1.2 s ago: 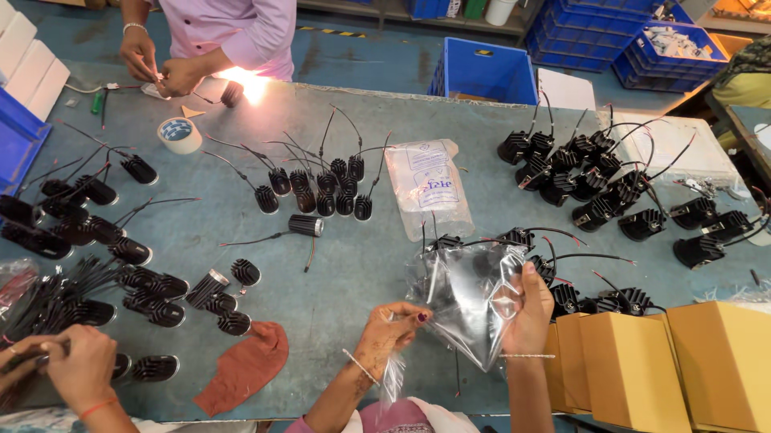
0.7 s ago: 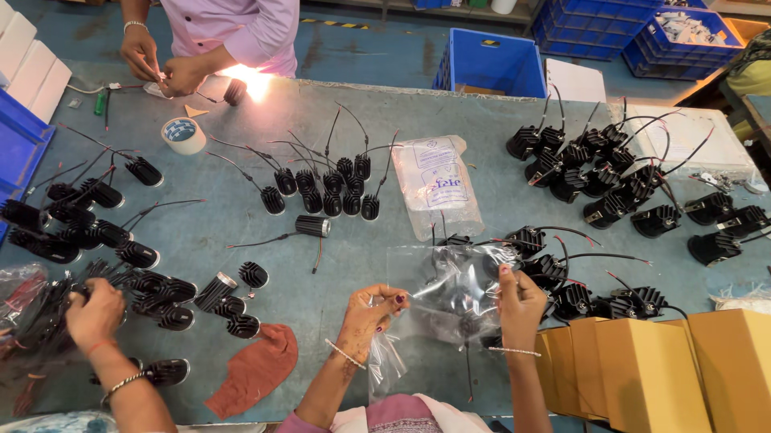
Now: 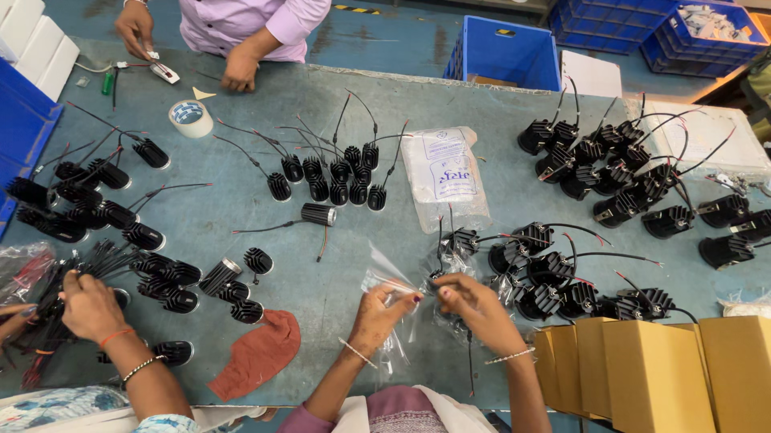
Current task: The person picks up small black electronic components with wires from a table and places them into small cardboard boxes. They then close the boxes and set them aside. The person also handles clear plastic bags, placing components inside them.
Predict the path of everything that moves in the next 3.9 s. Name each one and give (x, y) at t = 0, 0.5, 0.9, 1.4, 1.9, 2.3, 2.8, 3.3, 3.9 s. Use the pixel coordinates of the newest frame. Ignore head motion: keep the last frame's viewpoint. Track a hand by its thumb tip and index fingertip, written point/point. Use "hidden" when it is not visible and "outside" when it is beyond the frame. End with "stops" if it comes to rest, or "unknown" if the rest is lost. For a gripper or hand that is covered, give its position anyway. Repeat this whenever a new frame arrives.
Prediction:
clear plastic bag: (395, 279) (382, 298) (313, 255) (267, 238) (320, 253) (363, 301) (315, 315) (358, 326) (362, 312)
black finned cylindrical component with wire: (318, 214) (318, 214) (318, 214) (318, 212) (385, 279) (408, 308) (364, 351) (379, 327) (381, 318)
crumpled clear plastic bag: (393, 349) (352, 359) hidden hidden hidden hidden hidden hidden hidden
left hand: (416, 296)/(415, 297) (382, 312)/(365, 318) (291, 267)/(286, 281) (253, 241)/(250, 235) (287, 243)/(285, 236) (347, 286)/(344, 279) (337, 337)/(340, 327) (360, 358)/(362, 346) (373, 352)/(377, 344)
right hand: (443, 295)/(437, 288) (397, 304)/(405, 313) (354, 254)/(366, 256) (313, 222)/(306, 200) (394, 261)/(383, 268) (410, 323)/(415, 294) (364, 374)/(356, 325) (388, 326)/(373, 317) (384, 335)/(386, 293)

